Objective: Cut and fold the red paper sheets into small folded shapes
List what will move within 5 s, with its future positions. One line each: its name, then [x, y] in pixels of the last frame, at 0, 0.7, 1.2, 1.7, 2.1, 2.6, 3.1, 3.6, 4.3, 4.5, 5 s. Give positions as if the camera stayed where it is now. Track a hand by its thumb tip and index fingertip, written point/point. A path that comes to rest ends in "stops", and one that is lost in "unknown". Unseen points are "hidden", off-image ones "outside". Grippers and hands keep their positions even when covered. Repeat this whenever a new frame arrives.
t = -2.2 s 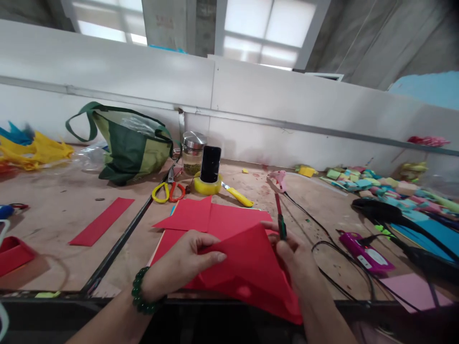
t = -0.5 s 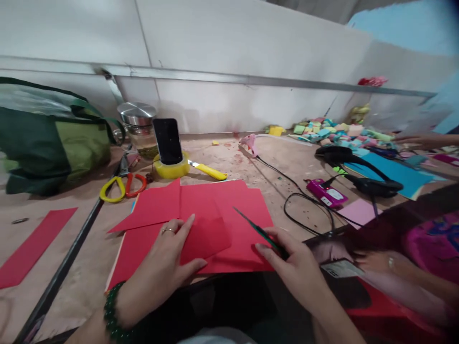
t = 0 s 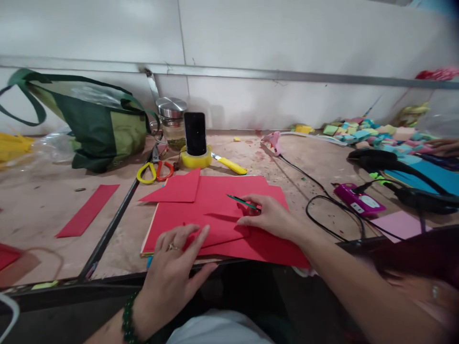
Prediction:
green utility knife: [247, 204] [243, 211] [244, 210] [247, 212] [274, 206] [274, 225] [273, 237] [274, 247] [273, 250] [266, 251] [260, 252]
red paper sheet: [214, 232] [210, 232] [212, 230] [218, 229] [227, 231] [233, 238] [226, 231] [226, 227] [224, 227] [223, 227] [220, 228]
left hand: [207, 254]/[208, 226] [201, 265]/[213, 242] [200, 264]/[211, 240] [219, 249]/[214, 219] [227, 228]/[223, 205] [232, 230]/[220, 227] [222, 215]/[215, 218] [239, 242]/[248, 221] unknown
right hand: [237, 220]/[238, 206] [234, 228]/[247, 224] [235, 226]/[248, 226] [236, 222]/[247, 228] [278, 213]/[274, 213] [281, 227]/[276, 223] [279, 240]/[272, 238] [284, 251]/[274, 245] [288, 253]/[277, 249] [284, 256]/[273, 252] [272, 258]/[264, 251]

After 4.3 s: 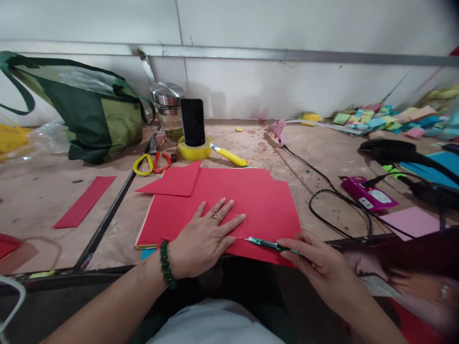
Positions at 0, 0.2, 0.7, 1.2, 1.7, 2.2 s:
green utility knife: [273, 247] [265, 247] [259, 247] [258, 245] [249, 244] [234, 246]
red paper sheet: [221, 221] [220, 221] [216, 222] [211, 220] hidden hidden
right hand: [288, 250]/[276, 245] [284, 252]/[273, 248] [271, 254]/[262, 247] [270, 252]/[263, 245] [266, 250]/[257, 244] [252, 251]/[245, 246]

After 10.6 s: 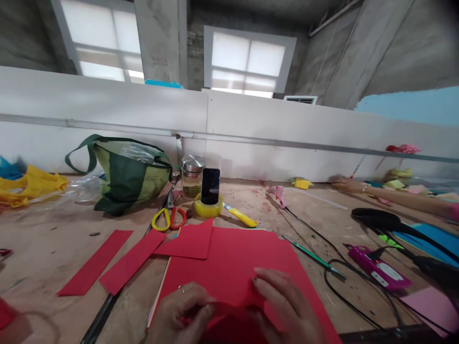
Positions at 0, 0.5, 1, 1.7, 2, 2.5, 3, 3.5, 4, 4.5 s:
red paper sheet: [231, 301] [228, 303] [242, 297] [241, 316] [244, 303] [238, 278] [235, 289] [228, 296] [230, 301] [237, 304]
left hand: [212, 300]/[211, 318] [195, 290]/[193, 314] outside/[232, 305] [219, 327]/[235, 309] [222, 322]/[235, 316] [210, 290]/[218, 255] [206, 290]/[213, 258] [226, 335]/[233, 302] [228, 336]/[231, 300] [197, 331]/[201, 295]
right hand: [262, 300]/[254, 283] [268, 310]/[263, 313] [280, 327]/[260, 322] [265, 330]/[239, 315] [279, 325]/[251, 313] [256, 288]/[264, 249] [262, 285]/[254, 252] [243, 308]/[238, 303] [245, 319]/[237, 304] [301, 316]/[276, 306]

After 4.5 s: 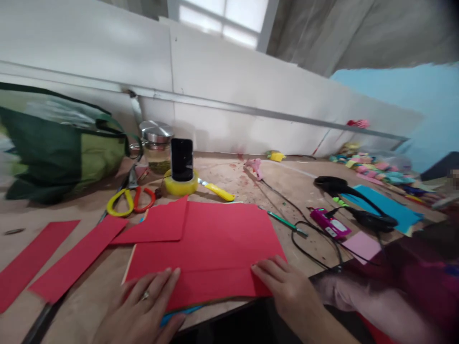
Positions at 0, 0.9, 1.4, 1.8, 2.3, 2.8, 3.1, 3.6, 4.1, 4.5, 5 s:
red paper sheet: [214, 277] [213, 259] [217, 274] [230, 299] [238, 301] [236, 269] [234, 266] [234, 274] [221, 278] [208, 286] [209, 290]
left hand: [172, 310]/[176, 275] [192, 274]/[188, 241] [200, 311]/[211, 309] outside/[219, 283] [221, 299]/[240, 292] [213, 275]/[217, 261] [218, 282]/[221, 247] [220, 294]/[222, 254] [206, 286]/[202, 241] [203, 287]/[211, 287] [209, 269]/[203, 290]
right hand: [273, 275]/[252, 271] [233, 258]/[236, 235] [253, 276]/[227, 265] [270, 285]/[243, 278] [271, 299]/[242, 284] [259, 274]/[259, 279] [242, 270]/[249, 251] [245, 281]/[247, 256] [233, 278]/[247, 286] [216, 278]/[218, 289] [218, 275]/[224, 290]

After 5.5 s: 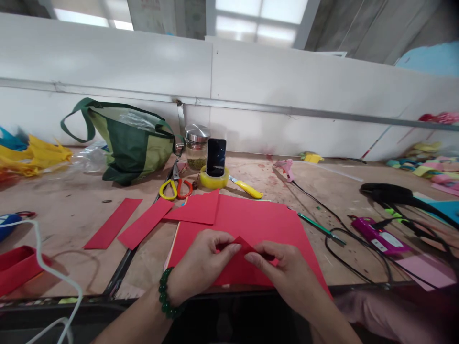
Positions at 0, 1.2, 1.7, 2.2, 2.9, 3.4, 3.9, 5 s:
red paper sheet: [241, 262] [239, 256] [241, 253] [242, 254] [242, 255] [237, 253] [243, 252] [253, 276]
left hand: [241, 244]/[233, 261] [239, 280]/[239, 266] [239, 282]/[241, 263] [233, 286]/[234, 261] [208, 274]/[213, 259] [215, 258]/[224, 240] [227, 294]/[240, 277] [228, 277]/[234, 276]
right hand: [250, 251]/[256, 269] [252, 241]/[248, 235] [246, 269]/[242, 276] [267, 277]/[254, 275] [316, 278]/[300, 274] [253, 245]/[255, 214] [275, 262]/[263, 264] [271, 279]/[256, 272]

